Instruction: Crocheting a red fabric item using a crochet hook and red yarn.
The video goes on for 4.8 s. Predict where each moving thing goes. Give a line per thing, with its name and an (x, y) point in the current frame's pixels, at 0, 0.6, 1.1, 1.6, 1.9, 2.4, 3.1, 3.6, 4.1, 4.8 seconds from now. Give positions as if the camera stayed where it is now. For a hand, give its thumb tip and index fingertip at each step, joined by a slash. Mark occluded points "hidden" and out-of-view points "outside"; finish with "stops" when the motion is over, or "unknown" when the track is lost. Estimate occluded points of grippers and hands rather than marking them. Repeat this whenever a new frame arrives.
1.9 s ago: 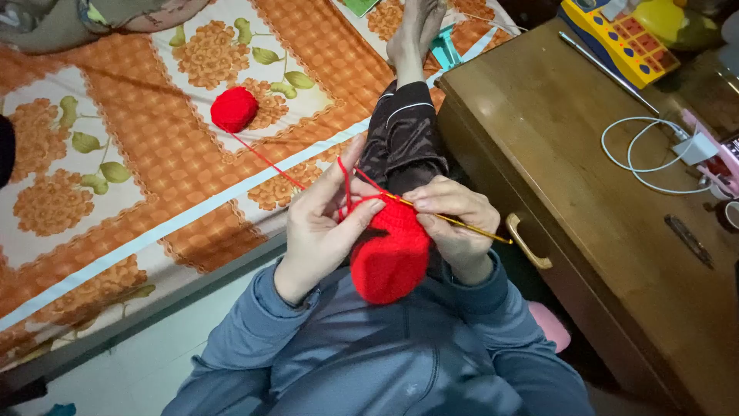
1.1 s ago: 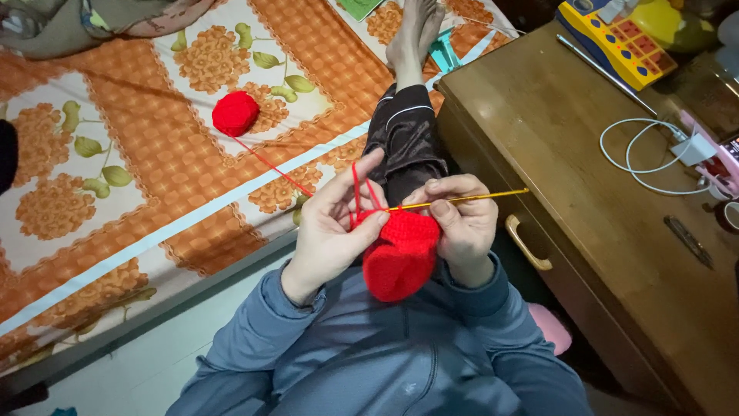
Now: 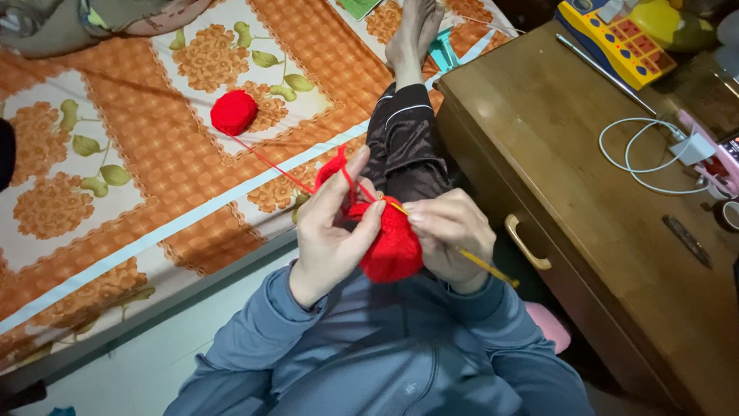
gold crochet hook: (450, 243) (466, 203) (473, 208) (444, 232) (454, 226) (455, 222) (466, 200) (472, 207) (441, 233) (473, 226)
red crocheted fabric piece: (389, 240) (400, 259) (404, 254) (390, 252) (395, 246) (391, 250) (383, 250) (382, 248) (389, 249) (386, 252)
left hand: (380, 200)/(361, 146) (392, 228)/(386, 164) (394, 219)/(393, 167) (384, 211)/(359, 144) (387, 205)/(355, 137) (385, 208)/(348, 136) (382, 210)/(349, 136) (379, 207)/(347, 136) (385, 209)/(345, 144) (384, 206)/(356, 139)
right hand: (411, 222)/(405, 221) (434, 209)/(429, 208) (437, 212)/(427, 210) (404, 214)/(394, 208) (418, 205)/(408, 202) (426, 210)/(418, 208) (444, 206)/(419, 206) (438, 206)/(419, 206) (408, 214)/(398, 204) (449, 229)/(425, 217)

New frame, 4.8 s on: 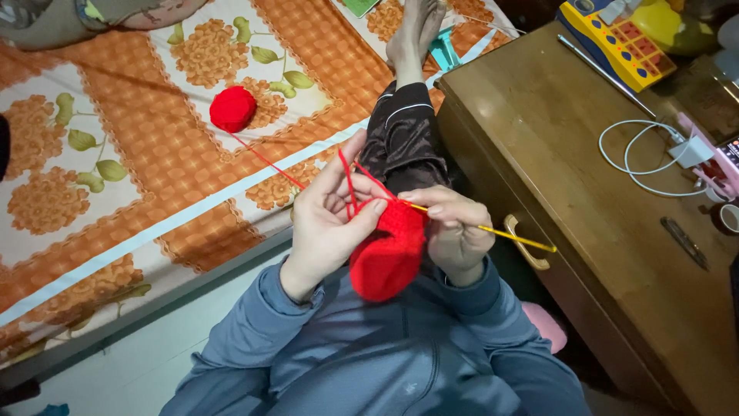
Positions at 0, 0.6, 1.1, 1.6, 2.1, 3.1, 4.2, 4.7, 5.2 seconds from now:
gold crochet hook: (476, 225) (447, 213) (433, 185) (457, 211) (476, 207) (456, 184) (473, 200) (467, 223) (439, 233)
left hand: (386, 204)/(359, 136) (383, 201)/(382, 176) (389, 194)/(374, 157) (395, 207)/(373, 136) (393, 216)/(383, 147) (395, 219)/(390, 165) (385, 209)/(378, 157) (380, 203)/(371, 156) (381, 201)/(367, 152)
right hand: (452, 228)/(428, 216) (413, 200)/(411, 196) (433, 183)/(419, 179) (406, 208)/(404, 201) (440, 209)/(420, 206) (433, 185)/(419, 195) (431, 198)/(417, 202) (422, 209)/(404, 205) (406, 212)/(397, 201)

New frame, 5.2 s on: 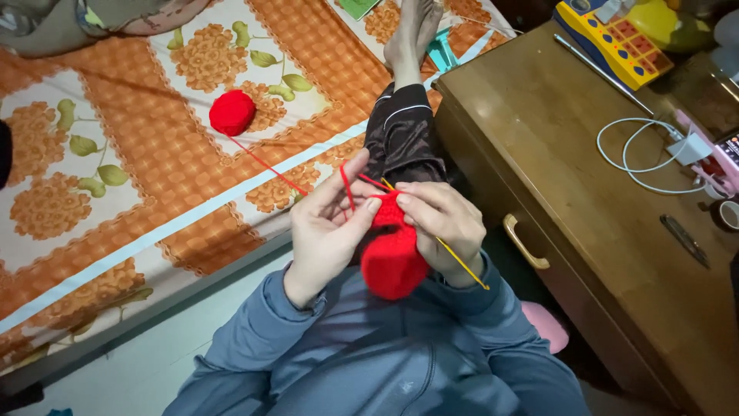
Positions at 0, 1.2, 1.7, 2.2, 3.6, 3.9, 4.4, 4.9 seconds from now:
gold crochet hook: (435, 235) (454, 205) (462, 202) (435, 182) (446, 197) (456, 201) (475, 201) (478, 198)
red crocheted fabric piece: (393, 250) (387, 252) (388, 252) (387, 252) (384, 253) stops
left hand: (378, 203)/(363, 155) (379, 200)/(380, 171) (382, 205)/(384, 175) (397, 208)/(398, 191) (390, 200)/(363, 138) (383, 206)/(364, 142) (382, 214)/(382, 157) (382, 219)/(392, 168)
right hand: (402, 214)/(393, 203) (437, 200)/(422, 198) (442, 200)/(422, 197) (428, 181)/(409, 182) (423, 193)/(410, 194) (428, 199)/(415, 199) (450, 204)/(425, 204) (446, 208)/(422, 213)

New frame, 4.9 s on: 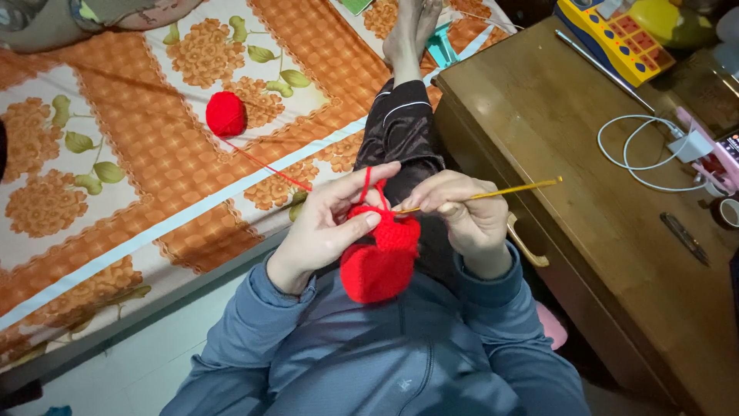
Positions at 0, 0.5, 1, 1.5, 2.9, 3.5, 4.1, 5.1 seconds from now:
gold crochet hook: (478, 195) (442, 193) (449, 178) (465, 178) (440, 238) (460, 200) (431, 181) (466, 205)
red crocheted fabric piece: (380, 253) (376, 248) (384, 250) (382, 248) (387, 238) (384, 250) (385, 249) (380, 239)
left hand: (381, 216)/(391, 164) (388, 204)/(379, 151) (380, 206)/(375, 156) (375, 203)/(365, 152) (390, 200)/(377, 156) (383, 199)/(377, 169) (378, 194)/(379, 181) (384, 213)/(383, 163)
right hand: (446, 206)/(421, 211) (420, 192)/(402, 196) (431, 179)/(412, 190) (441, 178)/(420, 187) (410, 229)/(398, 212) (439, 198)/(421, 199) (422, 180)/(406, 175) (433, 205)/(413, 204)

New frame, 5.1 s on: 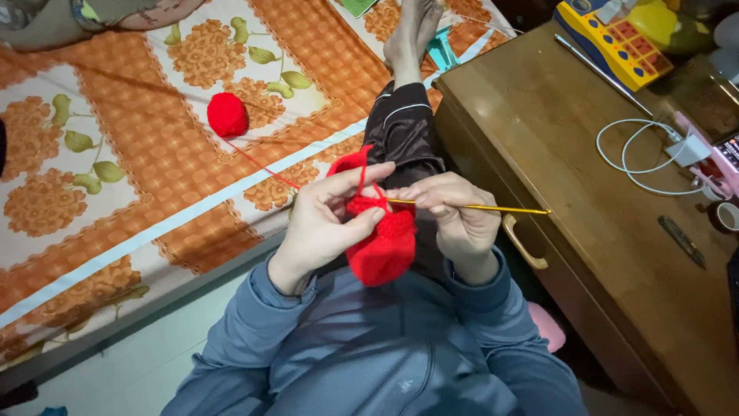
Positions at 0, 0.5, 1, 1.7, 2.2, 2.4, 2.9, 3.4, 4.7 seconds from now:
gold crochet hook: (468, 207) (457, 186) (441, 187) (439, 178) (455, 179) (460, 180) (463, 207) (461, 221) (465, 195)
left hand: (385, 214)/(385, 164) (390, 208)/(396, 167) (391, 200)/(389, 165) (378, 204)/(383, 174) (373, 201)/(385, 182) (373, 201)/(384, 181) (370, 200)/(387, 182) (376, 194)/(389, 168) (376, 196)/(385, 173)
right hand: (435, 206)/(415, 205) (438, 189)/(421, 196) (413, 188)/(399, 196) (429, 174)/(408, 186) (440, 180)/(418, 193) (442, 181)/(419, 193) (422, 200)/(402, 205) (422, 209)/(401, 199) (443, 195)/(417, 198)

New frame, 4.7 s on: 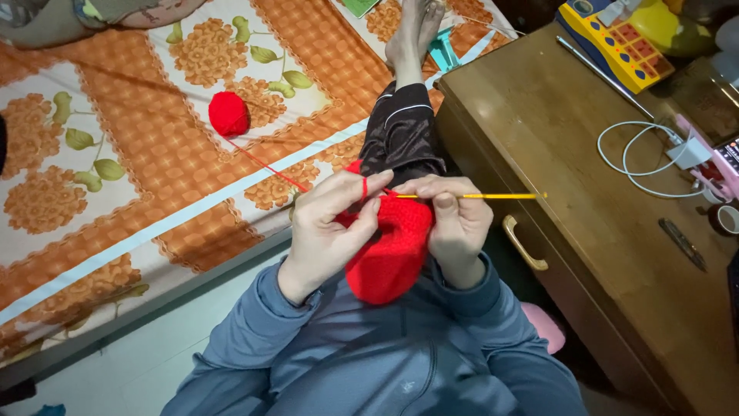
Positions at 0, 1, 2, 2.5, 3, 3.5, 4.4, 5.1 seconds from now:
gold crochet hook: (466, 196) (466, 213) (474, 212) (447, 226) (452, 233) (470, 232) (458, 210) (444, 185)
left hand: (378, 197)/(387, 174) (380, 201)/(392, 188) (400, 204)/(388, 162) (399, 203)/(375, 155) (404, 204)/(384, 151) (392, 203)/(378, 152) (393, 204)/(394, 192) (393, 204)/(399, 195)
right hand: (444, 196)/(419, 199) (419, 200)/(405, 196) (432, 202)/(416, 197) (414, 210)/(406, 198) (423, 229)/(411, 211) (447, 231)/(424, 218) (414, 195)/(414, 190) (427, 186)/(421, 175)

